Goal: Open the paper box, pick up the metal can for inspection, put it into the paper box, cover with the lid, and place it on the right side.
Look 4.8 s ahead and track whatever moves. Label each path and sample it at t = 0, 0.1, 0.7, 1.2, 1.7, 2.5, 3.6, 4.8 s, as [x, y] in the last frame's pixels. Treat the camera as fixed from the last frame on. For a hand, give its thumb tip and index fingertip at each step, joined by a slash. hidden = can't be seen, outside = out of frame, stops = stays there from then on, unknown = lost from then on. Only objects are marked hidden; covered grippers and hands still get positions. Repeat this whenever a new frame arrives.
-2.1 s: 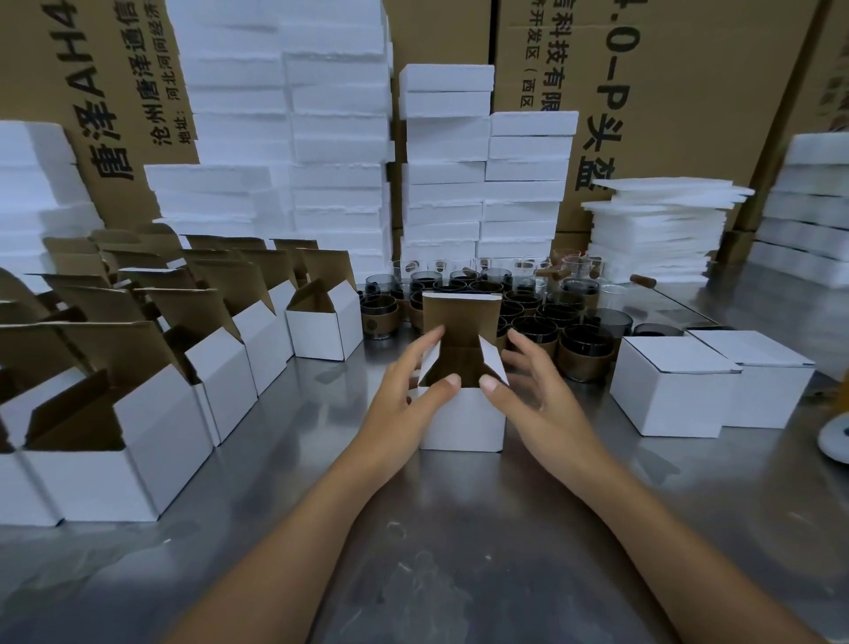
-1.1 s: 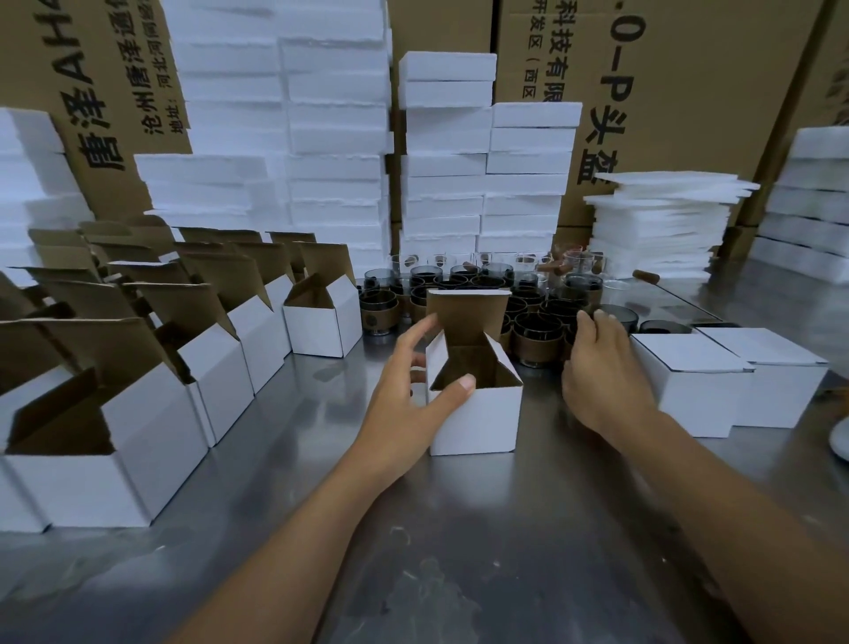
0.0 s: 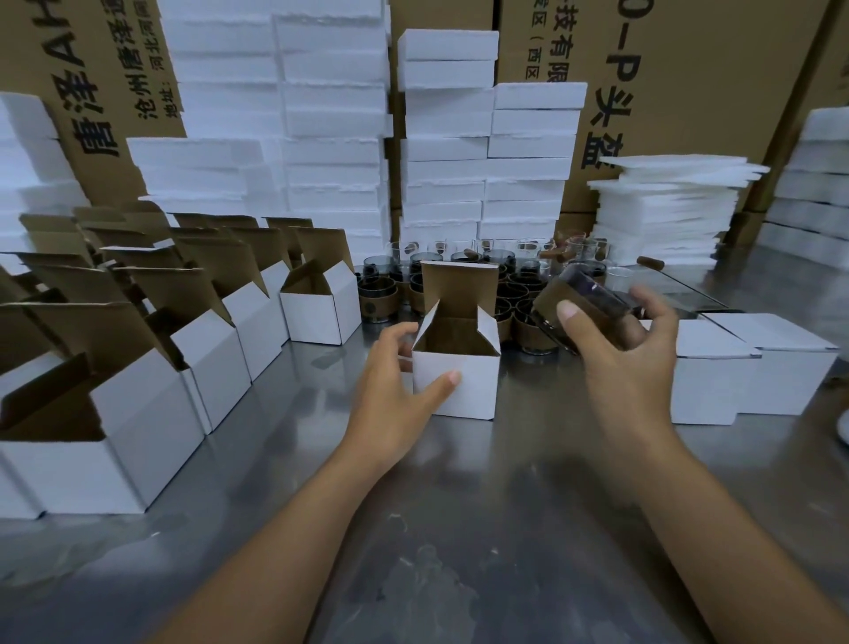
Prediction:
small white paper box: [456, 364] [460, 361] [455, 328] stops
dark glass cup with brown sleeve: [581, 312] [552, 309] [483, 371] [481, 368] [493, 345] [488, 368] stops
left hand: [456, 366]/[418, 317] [451, 367]/[419, 323] [463, 363]/[480, 352] [468, 375]/[478, 358] [450, 360]/[468, 340] [456, 361]/[479, 363] [460, 378]/[470, 332] [466, 362]/[478, 356]
right hand: [562, 304]/[625, 280] [544, 303]/[586, 277] [476, 373]/[494, 323] [490, 372]/[497, 342] [520, 329]/[471, 351] [481, 374]/[474, 349] [458, 410]/[488, 337] [501, 355]/[468, 359]

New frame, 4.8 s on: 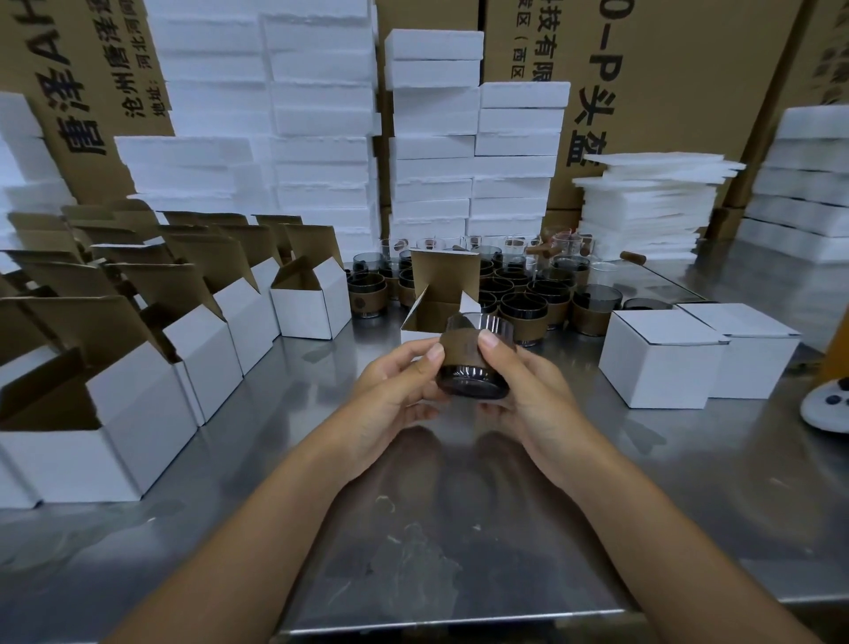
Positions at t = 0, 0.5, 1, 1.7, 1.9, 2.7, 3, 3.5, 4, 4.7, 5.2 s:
small white paper box: [435, 316] [437, 347] [461, 384] [473, 387] [475, 384] [471, 387] [472, 386] [485, 379] [475, 386] [471, 391] [468, 386]
dark glass cup with brown sleeve: [475, 355] [481, 337] [483, 325] [483, 321] [493, 316] [484, 331] [473, 354] [486, 360] hidden hidden hidden
left hand: [450, 350]/[462, 345] [425, 354]/[427, 316] [445, 361]/[450, 359] [456, 366]/[451, 357] [461, 367]/[452, 364] [467, 369]/[454, 364] [467, 372]/[457, 364] [453, 352]/[472, 351] [448, 354]/[436, 323] [452, 346]/[458, 331] [432, 349]/[450, 330]
right hand: [481, 342]/[453, 349] [473, 358]/[488, 309] [466, 350]/[487, 293] [472, 344]/[490, 289] [474, 341]/[520, 273] [473, 358]/[478, 354] [474, 356]/[466, 382] [499, 347]/[510, 303] [492, 350]/[489, 336] [479, 341]/[481, 337] [466, 358]/[481, 343]

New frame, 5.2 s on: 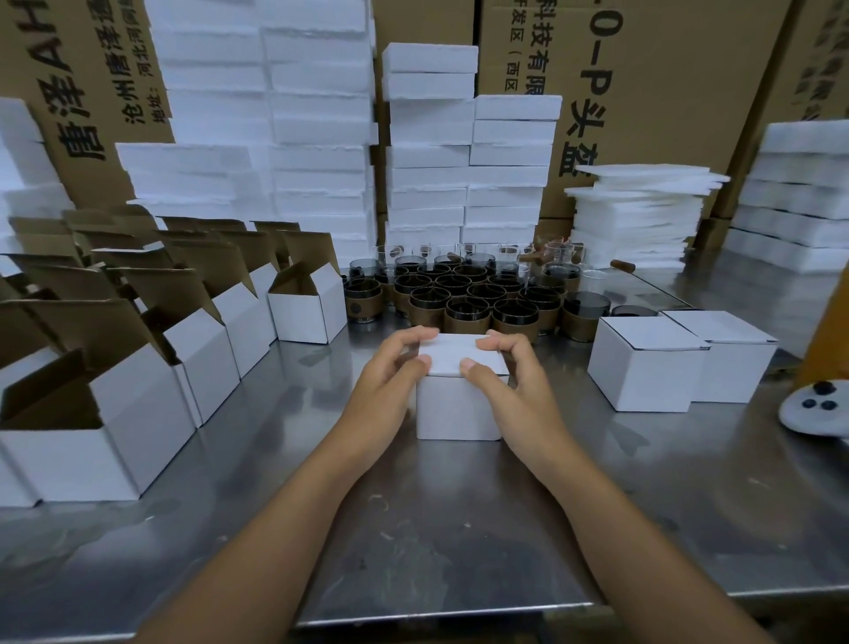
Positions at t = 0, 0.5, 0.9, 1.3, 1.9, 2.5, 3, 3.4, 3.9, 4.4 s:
small white paper box: [459, 388] [457, 386] [469, 375] [526, 288] [630, 244] [609, 273] stops
left hand: [425, 353]/[443, 334] [427, 351]/[422, 329] [432, 347]/[428, 331] [416, 352]/[425, 347] [439, 367]/[443, 363] [453, 358]/[453, 360] [420, 352]/[429, 346] [364, 347]/[380, 337] [332, 334]/[347, 342] [323, 317]/[338, 326]
right hand: [458, 362]/[473, 347] [427, 395]/[469, 346] [429, 404]/[473, 341] [510, 316]/[543, 250] [605, 232]/[651, 220] [588, 275]/[635, 257] [359, 204]/[350, 180] [291, 305]/[305, 267] [305, 299]/[311, 275] [306, 306]/[318, 300]

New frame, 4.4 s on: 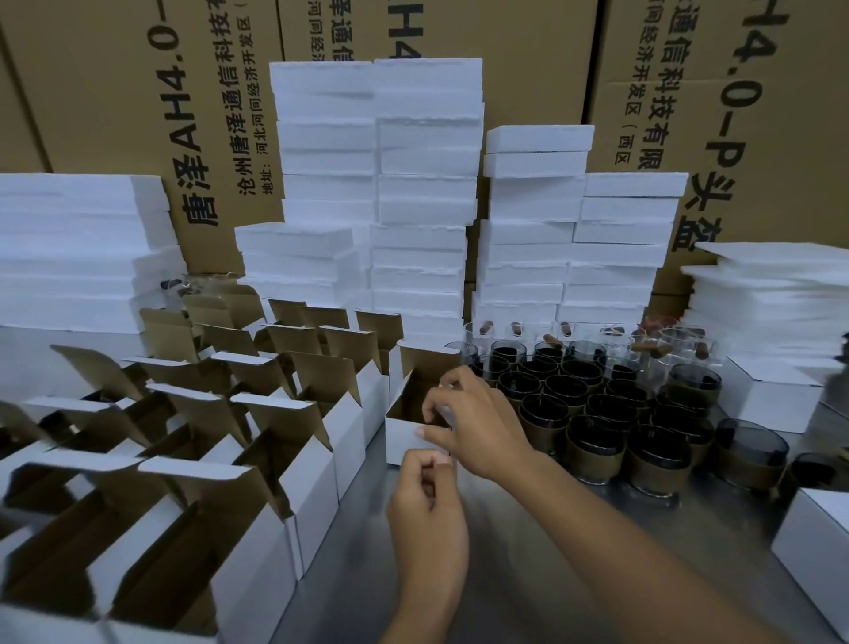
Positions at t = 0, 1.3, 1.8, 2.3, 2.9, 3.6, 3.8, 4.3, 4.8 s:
small white paper box: [417, 420] [544, 494] [548, 492] [562, 499] [567, 480] stops
dark glass cup with brown sleeve: [657, 462] [657, 462] [674, 493] [645, 501] [624, 520] [628, 527] [623, 527] [633, 542] [641, 545]
left hand: [438, 451]/[458, 468] [534, 488]/[543, 472] [526, 485]/[532, 474] [529, 477]/[544, 455] [555, 479]/[573, 472] [555, 477]/[592, 488] [545, 475]/[589, 486] [564, 486]/[603, 487] [590, 520]/[580, 451]
right hand: [414, 424]/[425, 416] [623, 457]/[633, 410] [631, 484]/[668, 484] [622, 479]/[633, 450] [626, 472]/[577, 473] [581, 499]/[618, 458] [564, 509]/[609, 448] [553, 529]/[615, 460] [565, 530]/[627, 477]

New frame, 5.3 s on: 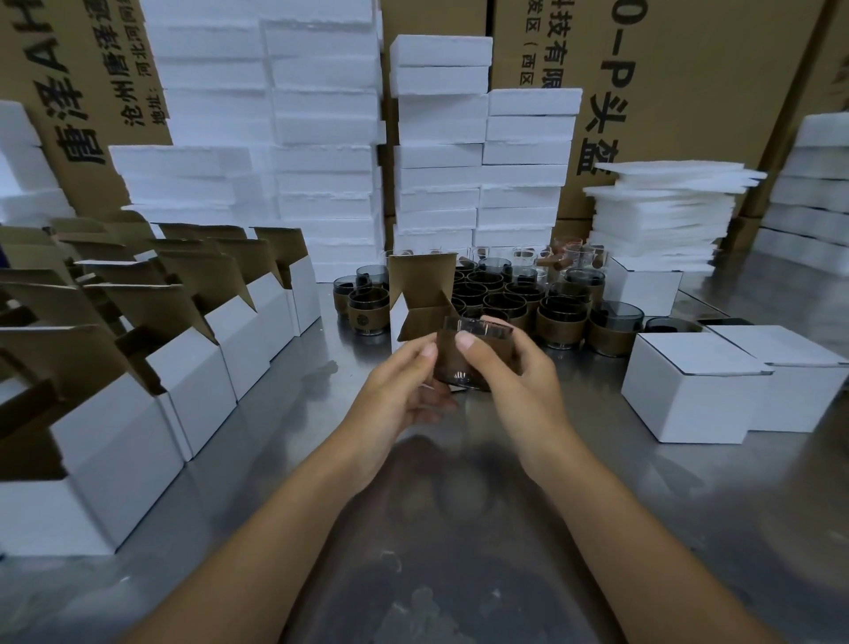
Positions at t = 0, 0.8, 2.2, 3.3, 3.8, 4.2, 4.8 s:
small white paper box: [421, 321] [421, 321] [472, 394] [462, 390] [469, 385] [465, 389] [457, 394]
dark glass cup with brown sleeve: [474, 353] [466, 367] [475, 318] [458, 364] [468, 367] hidden hidden
left hand: [436, 350]/[460, 335] [447, 354]/[459, 344] [456, 376]/[454, 376] [462, 376]/[456, 370] [435, 344]/[459, 355] [436, 354]/[432, 342] [437, 341]/[442, 335]
right hand: [455, 338]/[464, 324] [463, 329]/[436, 353] [464, 332]/[488, 282] [471, 348]/[457, 366] [492, 343]/[503, 317] [484, 354]/[492, 303] [481, 319]/[468, 333]

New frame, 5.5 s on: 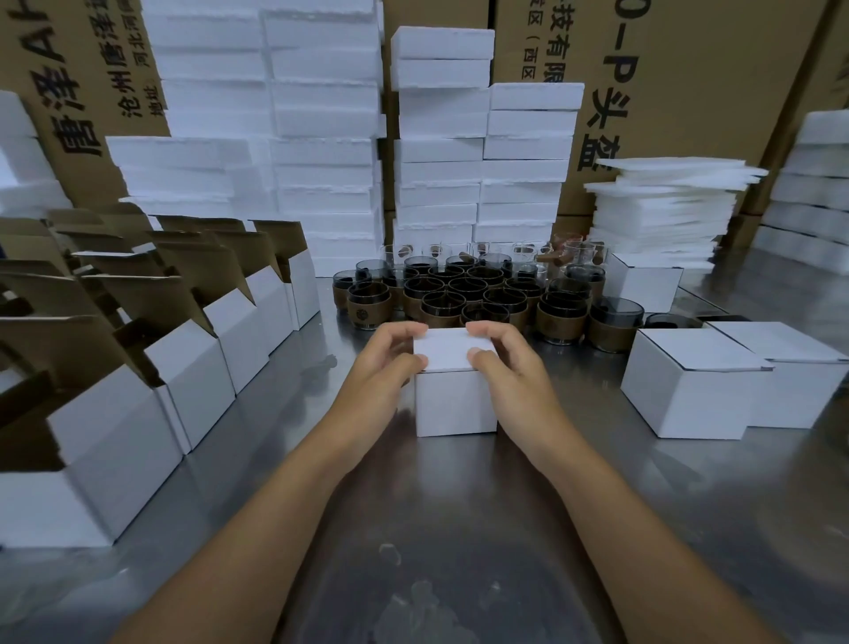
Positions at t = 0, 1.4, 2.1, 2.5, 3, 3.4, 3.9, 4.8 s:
small white paper box: [454, 381] [561, 206] [733, 254] [687, 270] [661, 280] stops
left hand: [418, 353]/[432, 329] [416, 330]/[426, 330] [401, 364]/[428, 366] [408, 363]/[425, 361] [422, 360]/[434, 359] [423, 350]/[436, 348] [442, 358]/[448, 350] [115, 410]/[72, 365]
right hand: [471, 346]/[462, 327] [531, 227]/[595, 170] [702, 246]/[762, 227] [667, 262]/[713, 247] [637, 291]/[670, 269] [598, 242]/[612, 216] [484, 360]/[472, 347] [525, 405]/[518, 411]

